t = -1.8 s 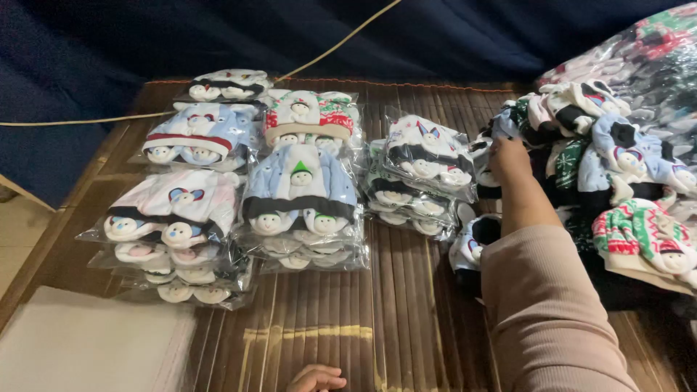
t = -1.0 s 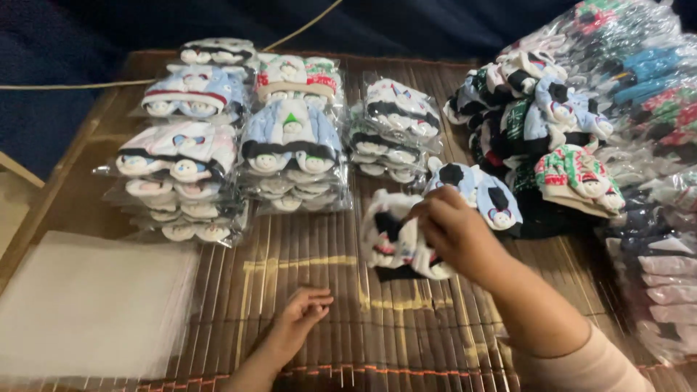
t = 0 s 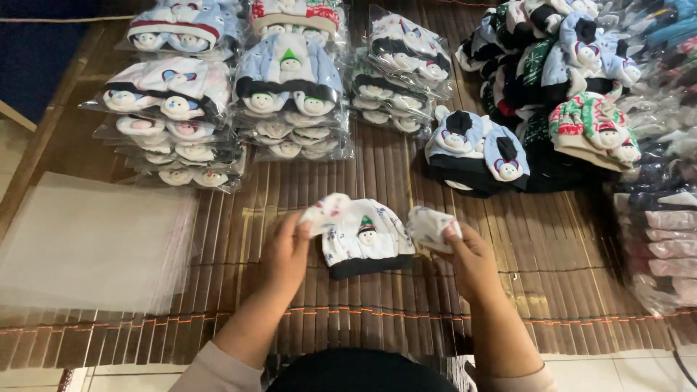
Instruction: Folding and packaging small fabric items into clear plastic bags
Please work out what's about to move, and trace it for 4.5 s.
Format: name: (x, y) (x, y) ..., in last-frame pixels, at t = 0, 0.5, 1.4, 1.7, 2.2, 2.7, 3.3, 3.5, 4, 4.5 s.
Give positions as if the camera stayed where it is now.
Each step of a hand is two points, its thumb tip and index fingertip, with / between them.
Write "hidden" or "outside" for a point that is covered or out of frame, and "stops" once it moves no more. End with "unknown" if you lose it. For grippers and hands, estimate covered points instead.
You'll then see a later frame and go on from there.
white baby hat with ears and black brim: (367, 238) (363, 237) (377, 183) (363, 227) (370, 224) (376, 214) (371, 218) (370, 219) (373, 220) (378, 209)
white snowman bootie: (325, 213) (292, 234) (292, 234) (292, 234) (292, 234) (292, 234) (292, 234) (292, 234) (296, 227) (322, 208)
white snowman bootie: (432, 229) (435, 236) (435, 236) (435, 236) (441, 226) (373, 248) (385, 255) (387, 257) stops
left hand: (308, 222)/(304, 211) (325, 270)/(333, 253) (331, 193)/(342, 182) (343, 254)/(352, 247) (373, 242)/(370, 240) (368, 228)/(375, 221) (380, 241)/(383, 239) (367, 246)/(376, 240) (342, 237)/(339, 238) (363, 254)/(357, 254)
right hand: (447, 227)/(440, 225) (396, 284)/(392, 248) (434, 208)/(423, 181) (393, 273)/(389, 243) (449, 249)/(440, 231) (375, 273)/(358, 261) (387, 264)/(386, 252) (383, 267)/(383, 252) (291, 267)/(282, 225) (339, 212)/(336, 192)

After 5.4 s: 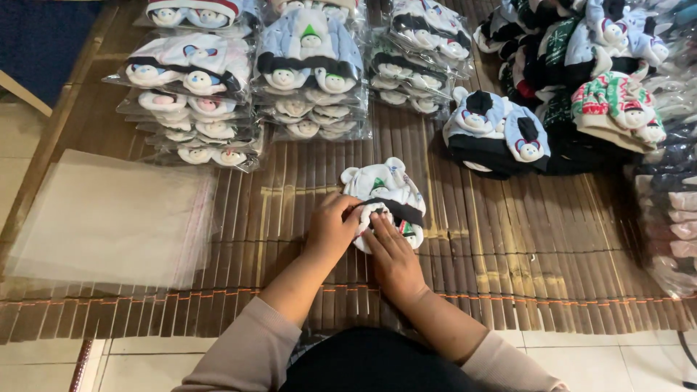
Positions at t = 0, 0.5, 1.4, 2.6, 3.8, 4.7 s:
white baby hat with ears and black brim: (384, 193) (381, 192) (379, 195) (383, 197) (381, 207) (379, 211)
white snowman bootie: (369, 223) (367, 228) (374, 239) hidden (371, 251) (368, 248)
white snowman bootie: (409, 233) (416, 230) (403, 240) (400, 244) (400, 258) (397, 257)
left hand: (361, 210)/(362, 204) (349, 225)/(356, 218) (363, 236)/(378, 219) (369, 223)/(373, 217) (380, 229)/(373, 190) (363, 218)/(341, 207)
right hand: (375, 243)/(361, 227) (372, 235)/(376, 215) (415, 244)/(412, 234) (423, 233)/(418, 234) (385, 229)/(387, 197) (395, 228)/(416, 213)

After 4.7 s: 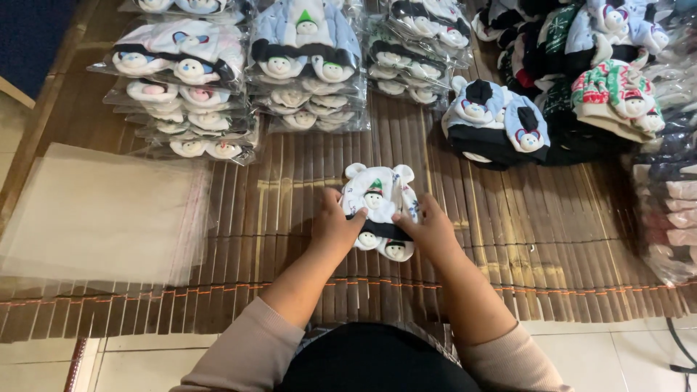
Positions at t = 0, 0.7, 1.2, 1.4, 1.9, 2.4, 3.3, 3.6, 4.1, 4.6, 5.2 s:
white baby hat with ears and black brim: (378, 203) (374, 192) (408, 212) (418, 213) (445, 216) (456, 219) (437, 223) (435, 224) (402, 249) (366, 268) (390, 258)
clear plastic bag: hidden (102, 222) (87, 222) (85, 225) (244, 245) (330, 233) (294, 216) (282, 211) (286, 211) (298, 208) (306, 212)
left hand: (362, 210)/(340, 199) (349, 221)/(359, 192) (202, 238)/(180, 222) (196, 246)/(193, 239) (308, 247)/(311, 233) (397, 287)/(388, 270) (329, 259)/(331, 256) (324, 247)/(324, 243) (330, 245)/(328, 225) (333, 251)/(330, 221) (342, 254)/(353, 236)
right hand: (394, 219)/(415, 204) (366, 229)/(388, 193) (419, 228)/(433, 208) (432, 232)/(447, 211) (458, 235)/(472, 216) (469, 238)/(483, 221) (451, 245)/(459, 222) (447, 246)/(454, 221) (433, 284)/(426, 253) (401, 284)/(384, 257) (415, 268)/(410, 241)

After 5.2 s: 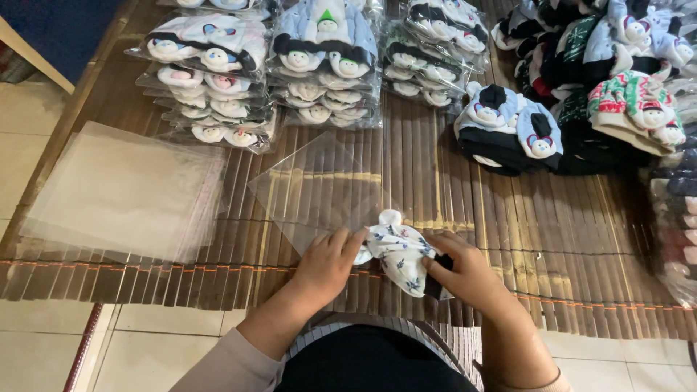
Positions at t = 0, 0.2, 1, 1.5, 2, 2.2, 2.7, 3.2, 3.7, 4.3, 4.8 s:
white baby hat with ears and black brim: (401, 254) (396, 247) (384, 218) (371, 218) (364, 207) (366, 206) (356, 190) (355, 187) (352, 184) (357, 191) (361, 194)
white snowman bootie: hidden hidden hidden hidden hidden hidden (363, 232) (363, 222) (359, 223) (354, 229) (346, 236)
white snowman bootie: hidden hidden hidden (407, 252) (402, 234) (401, 228) (397, 212) (393, 207) (389, 208) (388, 221) (383, 236)
clear plastic bag: (322, 199) (324, 197) (357, 199) (354, 200) (359, 202) (361, 203) (359, 199) (361, 200) (361, 202) (365, 211) (364, 219)
left hand: (353, 246)/(366, 229) (345, 256)/(363, 232) (389, 269)/(402, 243) (385, 262)/(396, 240) (391, 271)/(400, 247) (394, 275)/(404, 254) (395, 271)/(405, 247) (397, 283)/(404, 252) (363, 282)/(373, 253) (342, 272)/(346, 257) (317, 245)/(331, 220)
right hand: (425, 265)/(421, 239) (413, 268)/(412, 236) (401, 257)/(423, 237) (397, 264)/(409, 232) (388, 269)/(397, 234) (380, 272)/(385, 238) (371, 249)/(367, 217) (381, 264)/(374, 230) (437, 263)/(441, 223) (439, 254)/(440, 237) (421, 236)/(414, 220)

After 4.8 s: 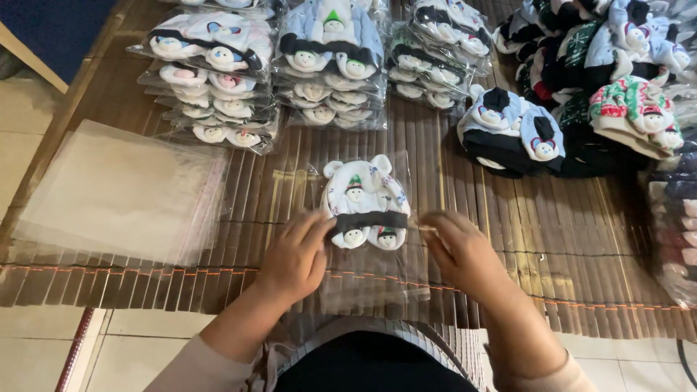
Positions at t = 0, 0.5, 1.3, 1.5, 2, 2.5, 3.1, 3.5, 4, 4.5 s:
white baby hat with ears and black brim: (365, 195) (364, 196) (363, 192) (366, 196) (365, 200) (365, 201) (369, 193) (383, 181) (381, 205) (385, 210)
white snowman bootie: (350, 236) (354, 242) (353, 237) (354, 237) (352, 240) (350, 241) (355, 228) (365, 214) (364, 240) (365, 245)
white snowman bootie: (387, 236) (385, 242) (383, 239) (389, 238) (390, 241) (389, 242) (393, 231) (407, 218) (402, 245) (404, 253)
clear plastic bag: (368, 220) (365, 222) (363, 218) (367, 223) (369, 225) (368, 227) (371, 213) (384, 189) (382, 211) (386, 217)
left hand: (320, 245)/(335, 220) (364, 199)/(351, 165) (364, 196)/(350, 162) (355, 192)/(343, 161) (317, 251)/(306, 228) (320, 257)/(310, 238) (318, 240)/(308, 210) (325, 235)/(335, 216) (328, 248)/(327, 231) (329, 246)/(327, 229)
right hand: (424, 237)/(418, 221) (372, 194)/(368, 167) (368, 195)/(366, 165) (383, 186)/(397, 154) (422, 240)/(422, 235) (424, 247)/(424, 242) (425, 235)/(423, 230) (439, 235)/(440, 225) (432, 254)/(432, 255) (432, 264)/(440, 257)

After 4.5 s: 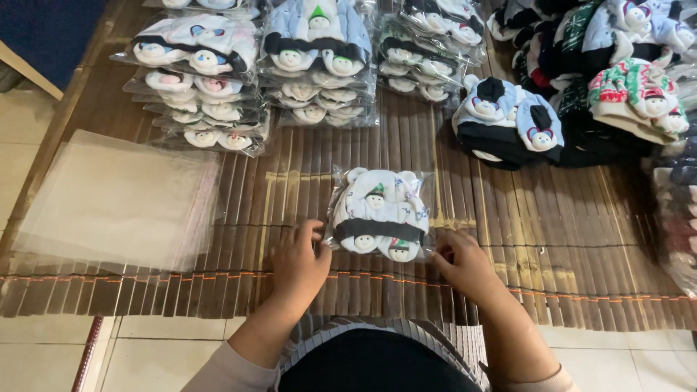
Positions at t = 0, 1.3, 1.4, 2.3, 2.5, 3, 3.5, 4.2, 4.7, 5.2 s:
white baby hat with ears and black brim: (379, 207) (382, 198) (382, 199) (388, 205) (386, 200) (387, 193) (429, 156) (432, 120) (426, 121) (426, 121)
white snowman bootie: (400, 249) (396, 248) (396, 248) (396, 248) (400, 244) (401, 236) (446, 195) (444, 155) (437, 152) (437, 152)
clear plastic bag: (380, 213) (381, 206) (381, 207) (387, 211) (386, 208) (387, 200) (427, 163) (430, 127) stops
stack of light blue hats with booties: (507, 121) (507, 121) (507, 121) (507, 121) (507, 121) (510, 115) (529, 157) (558, 186) (548, 185) (543, 183)
left hand: (325, 246)/(321, 229) (379, 202)/(373, 169) (379, 200)/(373, 168) (391, 213)/(389, 171) (393, 270)/(414, 217) (391, 248)/(410, 213) (434, 206)/(450, 174) (430, 169)/(453, 134) (422, 246)/(440, 207) (388, 263)/(396, 235)
right hand: (431, 258)/(438, 252) (386, 196)/(385, 167) (386, 196)/(385, 167) (394, 186)/(396, 157) (458, 163)/(465, 105) (482, 140)/(470, 102) (505, 165)/(490, 153) (506, 228)/(533, 171) (559, 210)/(558, 200) (568, 202)/(561, 187)

